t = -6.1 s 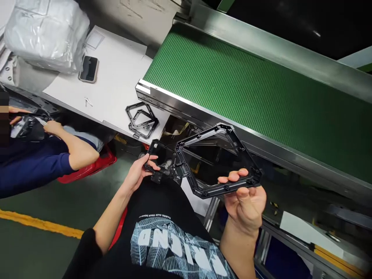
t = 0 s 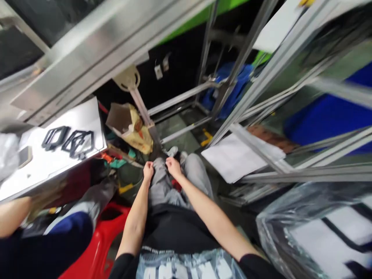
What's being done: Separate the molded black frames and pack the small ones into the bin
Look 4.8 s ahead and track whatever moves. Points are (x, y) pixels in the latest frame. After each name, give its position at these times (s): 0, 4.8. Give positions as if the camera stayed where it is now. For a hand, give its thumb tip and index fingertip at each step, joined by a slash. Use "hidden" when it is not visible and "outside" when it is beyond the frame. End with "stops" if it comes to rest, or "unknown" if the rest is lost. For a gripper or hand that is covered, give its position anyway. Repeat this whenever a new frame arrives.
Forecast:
left hand: (155, 164)/(153, 165) (136, 183)/(135, 183)
right hand: (162, 164)/(164, 163) (179, 168)/(176, 166)

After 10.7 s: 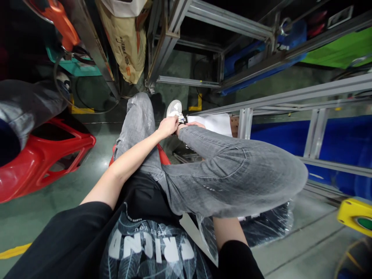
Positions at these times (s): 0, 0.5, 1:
left hand: (178, 123)/(178, 123) (181, 126)/(179, 127) (188, 124)/(185, 121)

